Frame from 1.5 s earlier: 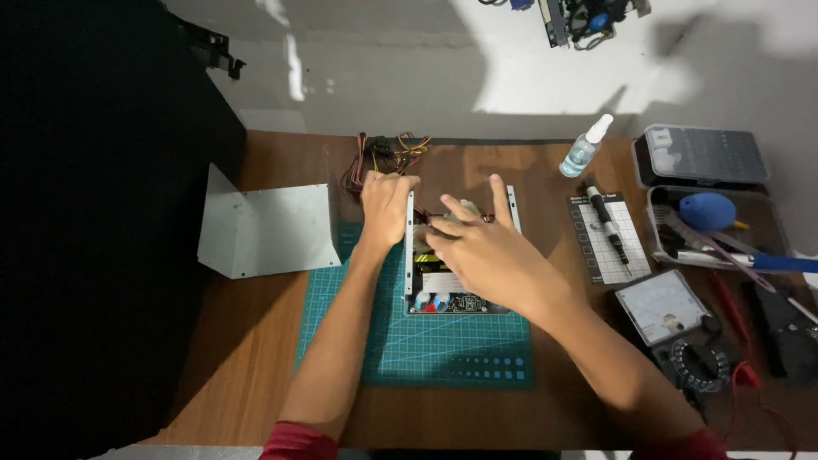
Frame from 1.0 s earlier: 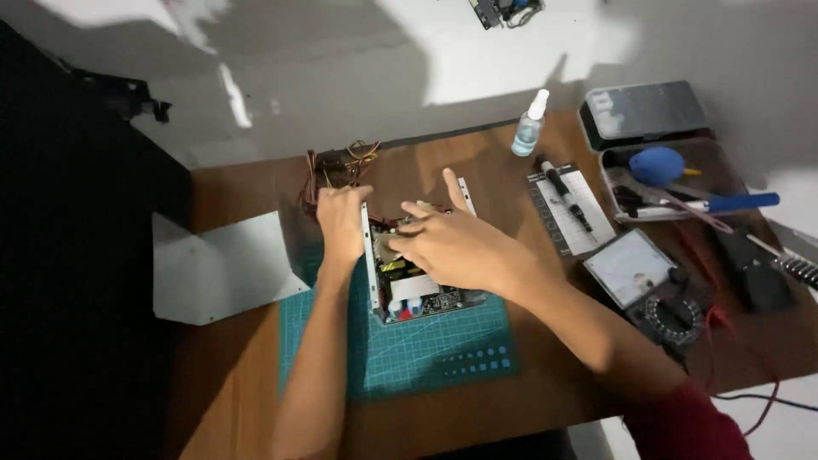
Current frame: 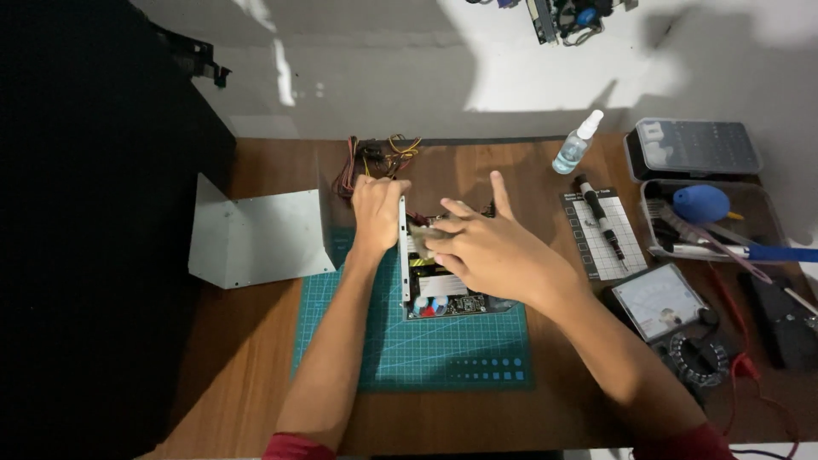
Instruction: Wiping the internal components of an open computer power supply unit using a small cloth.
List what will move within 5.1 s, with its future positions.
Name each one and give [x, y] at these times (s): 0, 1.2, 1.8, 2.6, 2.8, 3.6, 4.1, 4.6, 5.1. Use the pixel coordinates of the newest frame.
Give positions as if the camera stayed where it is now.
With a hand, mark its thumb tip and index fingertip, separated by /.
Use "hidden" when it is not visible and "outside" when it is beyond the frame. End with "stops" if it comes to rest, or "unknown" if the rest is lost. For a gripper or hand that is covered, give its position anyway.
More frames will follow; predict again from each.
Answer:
right hand: [441, 258]/[429, 254] [416, 249]/[428, 251] [445, 236]/[420, 246] [448, 237]/[417, 246] [446, 234]/[421, 244] [447, 236]/[420, 239] [428, 248]/[417, 242] [424, 246]/[426, 255] [429, 246]/[431, 255]

